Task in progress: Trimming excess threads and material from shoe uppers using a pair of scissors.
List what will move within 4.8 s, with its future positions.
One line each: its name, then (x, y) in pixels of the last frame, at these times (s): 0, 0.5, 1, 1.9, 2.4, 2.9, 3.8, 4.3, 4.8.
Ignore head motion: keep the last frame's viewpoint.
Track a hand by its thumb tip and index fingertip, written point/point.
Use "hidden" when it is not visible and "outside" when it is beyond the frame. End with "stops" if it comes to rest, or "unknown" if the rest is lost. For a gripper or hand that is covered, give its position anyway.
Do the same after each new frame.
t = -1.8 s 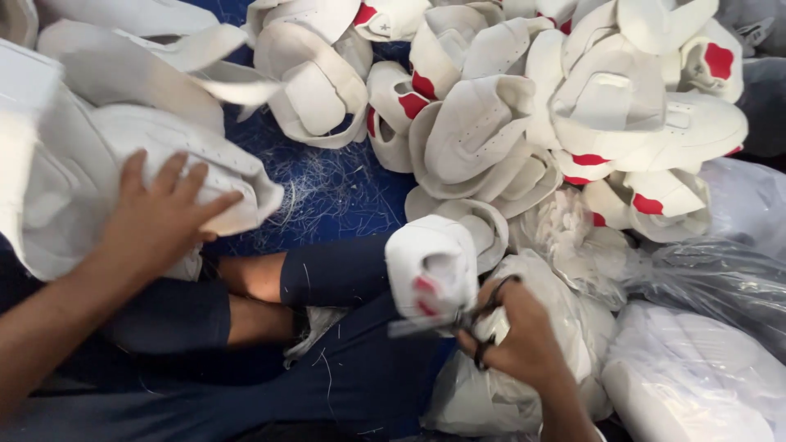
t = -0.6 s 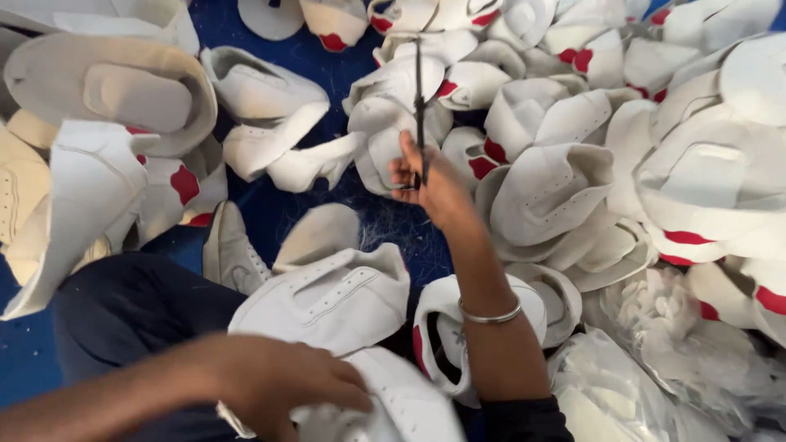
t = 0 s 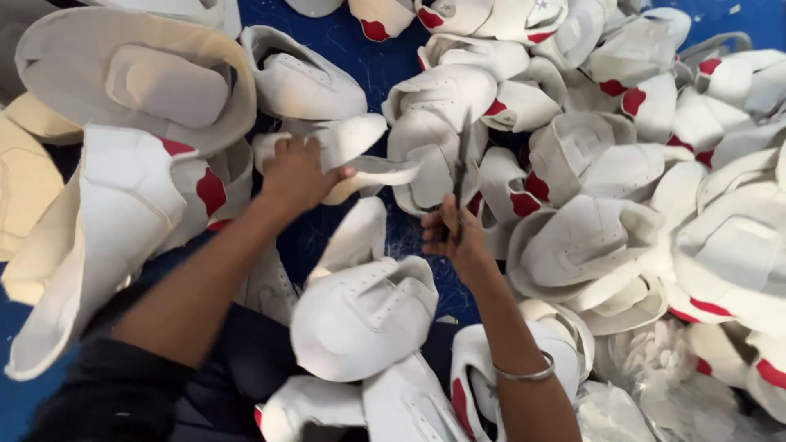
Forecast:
black-handled scissors: (461, 178) (485, 190) (474, 204) (504, 179) (519, 190) (517, 192) (392, 229) (399, 223) (393, 228)
white shoe upper with red heel: (375, 408) (375, 408) (375, 408) (375, 408) (375, 408) (340, 353) (351, 220) stops
white shoe upper with eyelets: (364, 319) (364, 319) (364, 319) (364, 319) (392, 312) (408, 275) (392, 134) stops
white shoe upper with red heel and star logo: (354, 236) (354, 236) (354, 236) (354, 236) (354, 236) (402, 181) (346, 120) (315, 122) (320, 136)
white shoe upper with eyelets: (322, 142) (326, 158) (336, 117) (337, 101) stops
left hand: (345, 171)/(315, 135) (350, 197)/(335, 133) (321, 135)/(287, 89) (425, 240)/(426, 183) (394, 378)/(416, 294) (355, 225)/(360, 199) (328, 173)/(326, 126) (297, 144)/(305, 132) (300, 147)/(302, 145)
right hand: (450, 201)/(436, 213) (485, 207)/(457, 223) (491, 208)/(454, 229) (472, 205)/(455, 224) (501, 206)/(489, 215) (492, 214)/(487, 226) (397, 265)/(431, 252) (402, 266)/(435, 250) (408, 263)/(429, 261)

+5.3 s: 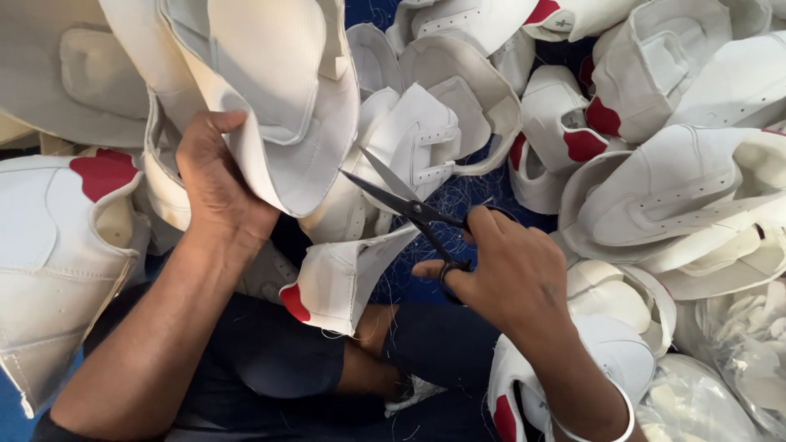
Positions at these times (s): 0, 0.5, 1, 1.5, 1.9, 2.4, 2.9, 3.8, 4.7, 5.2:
black-handled scissors: (418, 212) (415, 213) (424, 214) (501, 192) (592, 173) (444, 254) (476, 202) (506, 119) (498, 121) (505, 141)
white shoe upper with red heel and star logo: (273, 92) (288, 99) (265, 102) (290, 107) (480, 184) (415, 348) (390, 373) (345, 403) (367, 372) (359, 381)
left hand: (233, 112)/(269, 97) (247, 122)/(266, 96) (226, 120)/(253, 96) (283, 153)/(277, 105) (429, 282)/(436, 229) (226, 85)/(310, 95) (325, 127)/(359, 165) (395, 386)/(413, 330) (423, 306)/(430, 257) (398, 201)/(386, 167)
right hand: (415, 273)/(480, 250) (434, 255)/(465, 252) (416, 272)/(481, 243) (472, 232)/(478, 237) (489, 227)/(486, 191) (457, 310)/(448, 276) (471, 240)/(474, 222) (487, 174)/(496, 178) (486, 174)/(491, 178) (495, 180)/(479, 194)

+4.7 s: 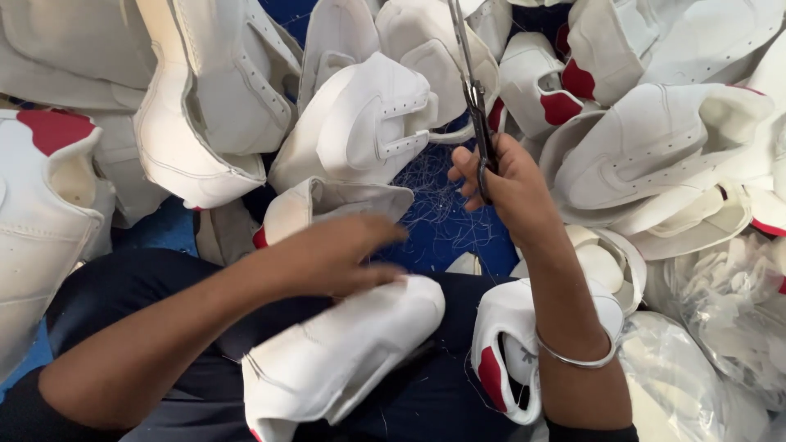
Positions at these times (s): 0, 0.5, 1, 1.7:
black-handled scissors: (474, 96) (481, 118) (460, 117) (567, 129)
white shoe upper with red heel: (325, 209) (325, 209) (371, 203) (452, 160)
white shoe upper with eyelets: (366, 123) (374, 126) (340, 77) (415, 47)
left hand: (396, 287)/(403, 238) (370, 178)/(358, 143) (312, 114)/(315, 106) (327, 164)/(379, 124)
right hand: (462, 152)/(467, 156) (471, 158)/(454, 173) (413, 166)/(445, 148) (524, 152)/(498, 128)

